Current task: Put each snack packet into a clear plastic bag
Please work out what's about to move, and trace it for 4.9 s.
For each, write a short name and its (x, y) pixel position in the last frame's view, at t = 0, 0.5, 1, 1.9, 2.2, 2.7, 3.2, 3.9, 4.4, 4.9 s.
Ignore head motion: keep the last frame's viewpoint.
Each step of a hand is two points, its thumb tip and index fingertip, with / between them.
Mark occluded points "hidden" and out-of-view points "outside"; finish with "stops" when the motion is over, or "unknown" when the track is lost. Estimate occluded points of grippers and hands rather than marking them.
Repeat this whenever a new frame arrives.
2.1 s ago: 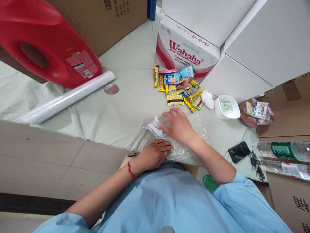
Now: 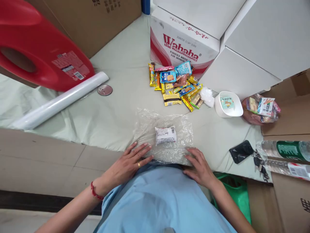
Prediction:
white and brown snack packet: (166, 135) (166, 135) (166, 135) (162, 135) (161, 135) (169, 136) (164, 132) (159, 129) (221, 105) (224, 107)
clear plastic wrap sheet: (166, 136) (165, 129) (165, 130) (160, 135) (162, 134) (170, 135) (169, 134) (159, 128) (221, 105) (224, 107)
left hand: (139, 161)/(155, 157) (141, 127)/(140, 126) (149, 150)/(160, 145) (140, 132)/(147, 130) (149, 122)/(143, 121) (168, 141)/(173, 137) (168, 142)/(171, 138) (135, 145)/(140, 142) (142, 136)/(145, 134) (141, 137)/(144, 135)
right hand: (186, 167)/(184, 156) (188, 134)/(186, 136) (182, 117)/(181, 112) (167, 139)/(159, 138) (166, 141)/(156, 139) (168, 153)/(163, 152) (182, 133)/(183, 134) (147, 140)/(149, 133) (229, 107)/(229, 101) unknown

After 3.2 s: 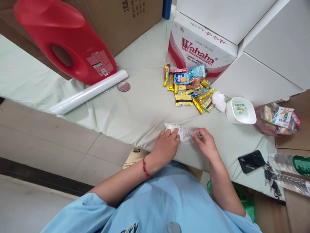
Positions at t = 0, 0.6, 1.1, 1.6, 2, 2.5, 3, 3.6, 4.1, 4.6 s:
white and brown snack packet: (174, 131) (170, 127) (236, 109) (237, 112) (237, 114) stops
clear plastic wrap sheet: (179, 133) (170, 126) (236, 109) (237, 112) (237, 114) stops
clear plastic wrap sheet: (219, 100) (219, 100) (219, 100) (219, 100) (219, 100) (215, 97) (214, 111) (186, 133) (179, 132) (174, 135)
folded clear plastic bags: (219, 100) (219, 100) (219, 100) (219, 100) (219, 100) (215, 97) (218, 110) (191, 133) (213, 110) (219, 97)
left hand: (176, 141)/(179, 138) (147, 139)/(151, 137) (152, 132)/(155, 131) (151, 133)/(154, 131) (150, 133)/(153, 132) (150, 133)/(153, 132) (153, 134)/(157, 134) (183, 137)/(180, 138) (176, 134)/(173, 137) (173, 139)/(168, 139)
right hand: (191, 134)/(191, 135) (157, 136)/(159, 130) (242, 112)/(243, 107) unknown

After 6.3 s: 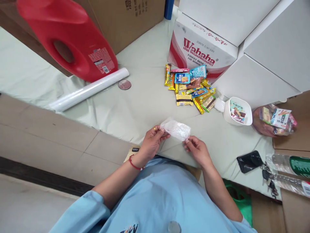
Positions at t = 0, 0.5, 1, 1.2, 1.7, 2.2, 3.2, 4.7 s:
clear plastic wrap sheet: (176, 129) (178, 136) (182, 139) (186, 137) (202, 131) (184, 126) (173, 128) (174, 129)
left hand: (166, 128)/(163, 132) (171, 135)/(168, 138) (168, 128)/(163, 130) (182, 135)/(176, 132) (184, 134)/(181, 133) (162, 123)/(158, 125) (150, 109)/(141, 103) (161, 118)/(161, 111)
right hand: (186, 139)/(185, 140) (184, 133)/(182, 133) (197, 132)/(195, 133) (199, 133)/(196, 134) (222, 135)/(219, 136) (208, 131)/(210, 129) (183, 147)/(174, 142) (195, 124)/(193, 129)

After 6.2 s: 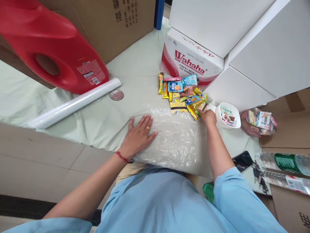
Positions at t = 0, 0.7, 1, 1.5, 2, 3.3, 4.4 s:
green and cream snack packet: (201, 108) (197, 124) (160, 140) stops
light blue snack packet: (190, 81) (190, 81) (190, 81) (190, 81) (211, 84) (164, 142) (164, 138)
yellow snack packet: (197, 104) (197, 104) (197, 104) (201, 98) (206, 92) (193, 104) (193, 104)
right hand: (198, 110)/(204, 113) (197, 131)/(197, 124) (168, 148)/(162, 141) (193, 104)/(189, 99) (212, 85)/(211, 85) (166, 138)/(160, 138) (165, 146)/(161, 132)

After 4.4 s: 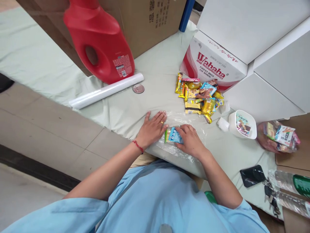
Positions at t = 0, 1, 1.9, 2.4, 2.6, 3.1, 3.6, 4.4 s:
clear plastic wrap sheet: (179, 136) (179, 136) (179, 128) (182, 128) (180, 128) (180, 130) (178, 133) (180, 135)
left hand: (167, 126)/(169, 116) (162, 125)/(166, 117) (156, 119)/(157, 115) (176, 137)/(182, 134) (174, 138)/(180, 133) (175, 138)/(181, 133) (164, 133)/(169, 134) (165, 123)/(165, 125)
right hand: (176, 143)/(173, 129) (184, 151)/(184, 138) (196, 134)/(194, 130) (189, 118)/(191, 118) (183, 120)/(184, 118) (182, 122)/(181, 123) (182, 142)/(172, 136) (181, 154)/(174, 146)

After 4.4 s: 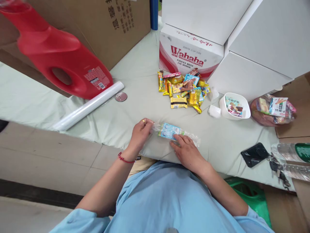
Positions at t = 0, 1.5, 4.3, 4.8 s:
clear plastic wrap sheet: (173, 132) (163, 130) hidden hidden
left hand: (153, 123)/(154, 126) (170, 146)/(175, 142) (159, 137)/(163, 135) (159, 136)/(163, 135)
right hand: (176, 150)/(169, 144) (168, 127)/(166, 127) unknown

